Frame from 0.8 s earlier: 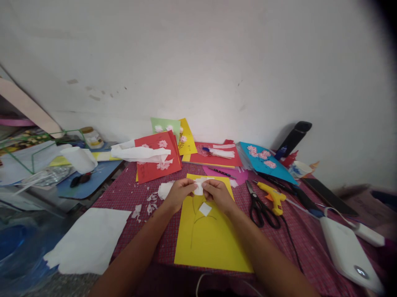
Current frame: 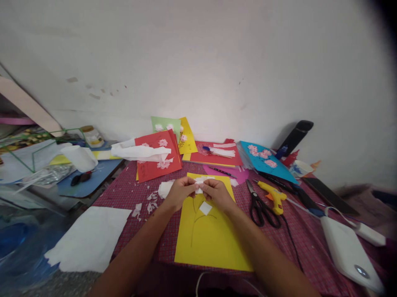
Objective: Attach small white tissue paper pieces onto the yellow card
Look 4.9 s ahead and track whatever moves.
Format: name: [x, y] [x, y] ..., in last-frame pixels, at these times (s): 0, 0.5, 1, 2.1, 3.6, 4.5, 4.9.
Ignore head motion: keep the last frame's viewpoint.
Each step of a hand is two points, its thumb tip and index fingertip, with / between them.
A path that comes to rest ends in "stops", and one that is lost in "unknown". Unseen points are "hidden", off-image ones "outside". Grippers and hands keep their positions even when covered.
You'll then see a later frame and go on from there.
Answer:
left hand: [199, 185]/[196, 186] [198, 184]/[196, 185] [199, 185]/[197, 187] [201, 187]/[196, 189] [197, 184]/[197, 187] [193, 181]/[193, 183] [187, 177]/[185, 178]

